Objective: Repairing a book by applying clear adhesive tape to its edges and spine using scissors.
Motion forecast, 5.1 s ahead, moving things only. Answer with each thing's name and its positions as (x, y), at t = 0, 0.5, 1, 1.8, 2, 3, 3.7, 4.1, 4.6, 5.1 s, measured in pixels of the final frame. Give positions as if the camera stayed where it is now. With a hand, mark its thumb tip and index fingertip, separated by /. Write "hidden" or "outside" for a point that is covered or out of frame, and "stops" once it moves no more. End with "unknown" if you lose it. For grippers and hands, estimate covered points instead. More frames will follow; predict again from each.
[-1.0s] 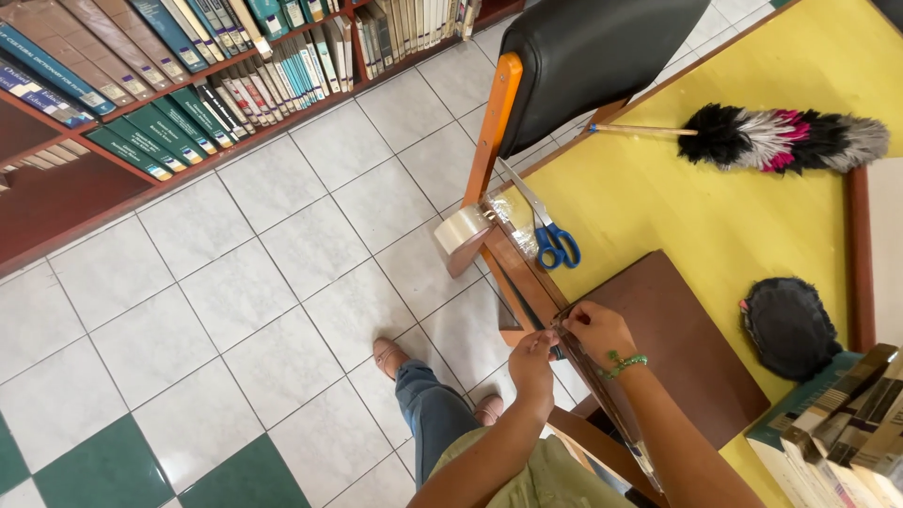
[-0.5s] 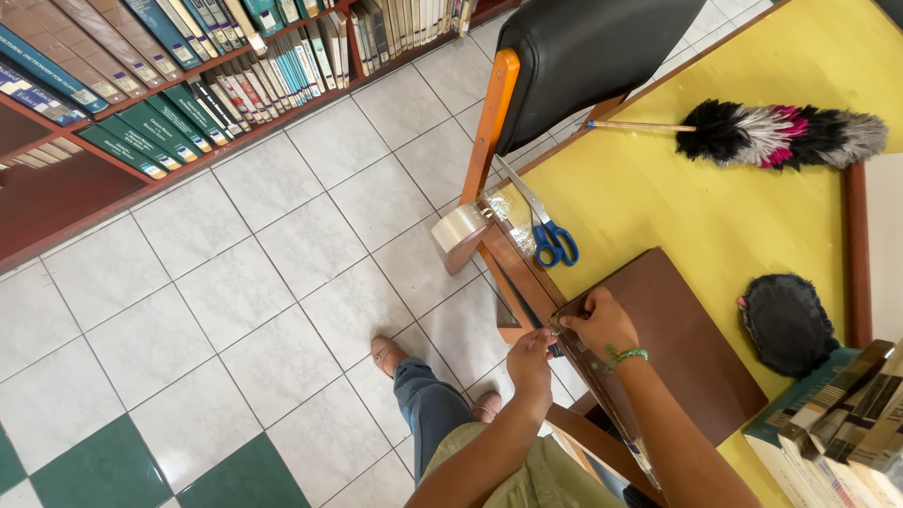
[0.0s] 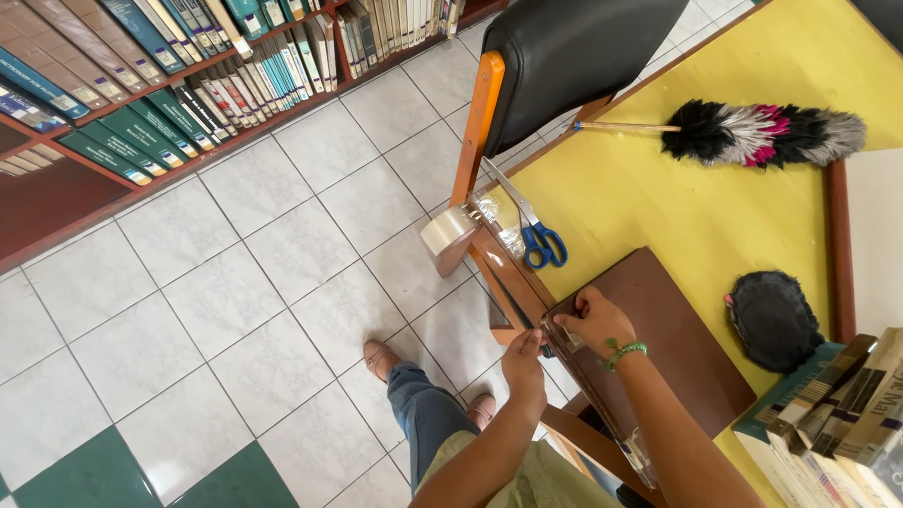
brown hardcover book: (649, 357) (649, 356) (652, 354) (652, 358) (651, 358) (662, 359) (698, 379) (756, 386) (756, 389) (675, 340)
left hand: (537, 331)/(538, 330) (539, 324)/(540, 327) (541, 320)/(542, 326) (544, 314)/(556, 315) (544, 311)/(560, 310) (551, 309)/(550, 325) (595, 319)/(606, 335) (691, 322)/(681, 314) (696, 301)/(681, 251) (592, 294)/(569, 294)
right hand: (557, 318)/(578, 312) (555, 319)/(576, 311) (539, 325)/(570, 311) (542, 319)/(572, 304) (540, 315)/(571, 305) (561, 311)/(576, 321) (629, 388)/(623, 345) (773, 399)/(771, 332) (772, 347)/(749, 291) (655, 265)/(641, 239)

